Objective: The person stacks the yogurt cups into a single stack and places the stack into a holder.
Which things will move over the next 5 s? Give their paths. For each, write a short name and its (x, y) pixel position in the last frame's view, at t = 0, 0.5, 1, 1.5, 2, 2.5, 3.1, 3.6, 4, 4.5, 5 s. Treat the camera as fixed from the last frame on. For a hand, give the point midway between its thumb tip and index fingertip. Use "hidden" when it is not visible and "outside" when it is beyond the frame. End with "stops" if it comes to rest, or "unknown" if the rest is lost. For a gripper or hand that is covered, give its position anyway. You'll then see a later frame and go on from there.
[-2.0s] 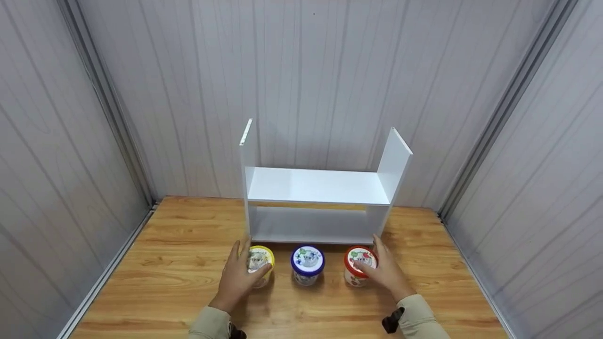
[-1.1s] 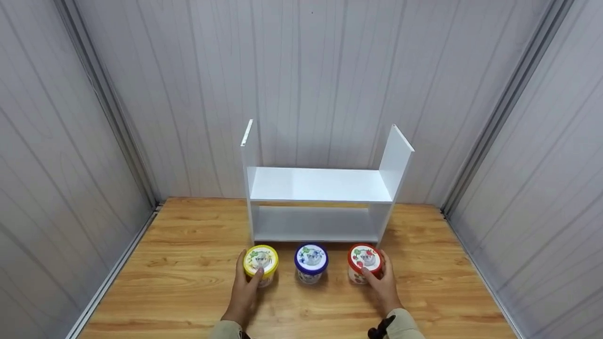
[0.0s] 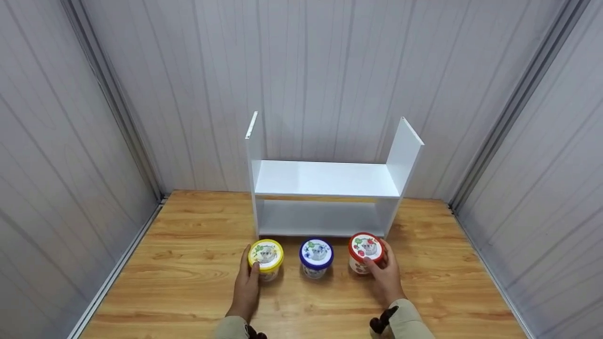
yogurt cup with red lid: (364, 253) (362, 249) (359, 244) (356, 238) (350, 234) (339, 232) (326, 233) (315, 235) (306, 235) (296, 237) (287, 238)
right hand: (370, 246) (369, 243) (366, 236) (363, 231) (357, 227) (346, 224) (332, 225) (321, 225) (311, 227) (300, 228) (292, 229)

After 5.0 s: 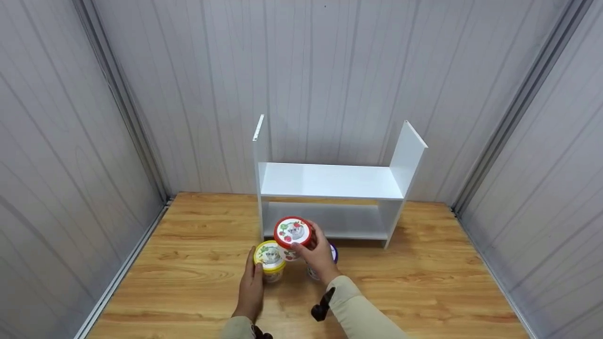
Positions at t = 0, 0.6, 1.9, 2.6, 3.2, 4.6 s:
yogurt cup with red lid: (293, 238) (286, 240) (273, 244) stops
right hand: (297, 230) (289, 231) (276, 236) (274, 238) (276, 238) (323, 239)

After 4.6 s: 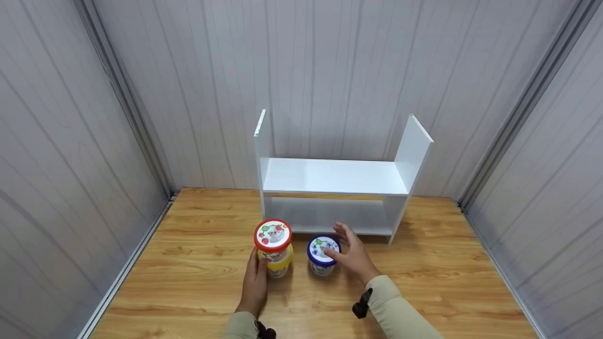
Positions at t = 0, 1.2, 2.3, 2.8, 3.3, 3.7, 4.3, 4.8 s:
yogurt cup with blue lid: (323, 255) (324, 255) (330, 245) (331, 238) (329, 231) (326, 225) (320, 220) (316, 215)
right hand: (326, 235) (325, 248) (331, 238) (333, 230) (331, 223) (328, 217) (323, 211) (317, 206)

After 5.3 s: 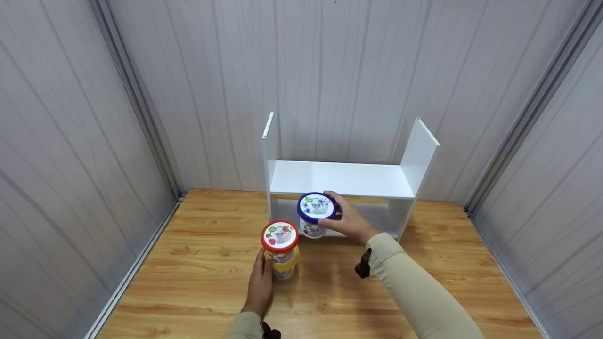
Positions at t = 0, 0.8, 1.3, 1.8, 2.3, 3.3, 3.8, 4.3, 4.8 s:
yogurt cup with blue lid: (316, 215) (303, 214) (295, 216) (288, 217) (284, 219) (281, 221) stops
right hand: (317, 205) (304, 204) (296, 205) (289, 207) (284, 209) (284, 208) (304, 205) (345, 202) (384, 201)

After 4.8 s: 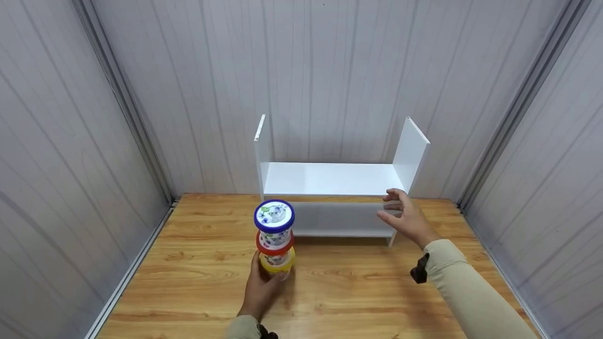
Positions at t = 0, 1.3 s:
right hand: (378, 200) (401, 187)

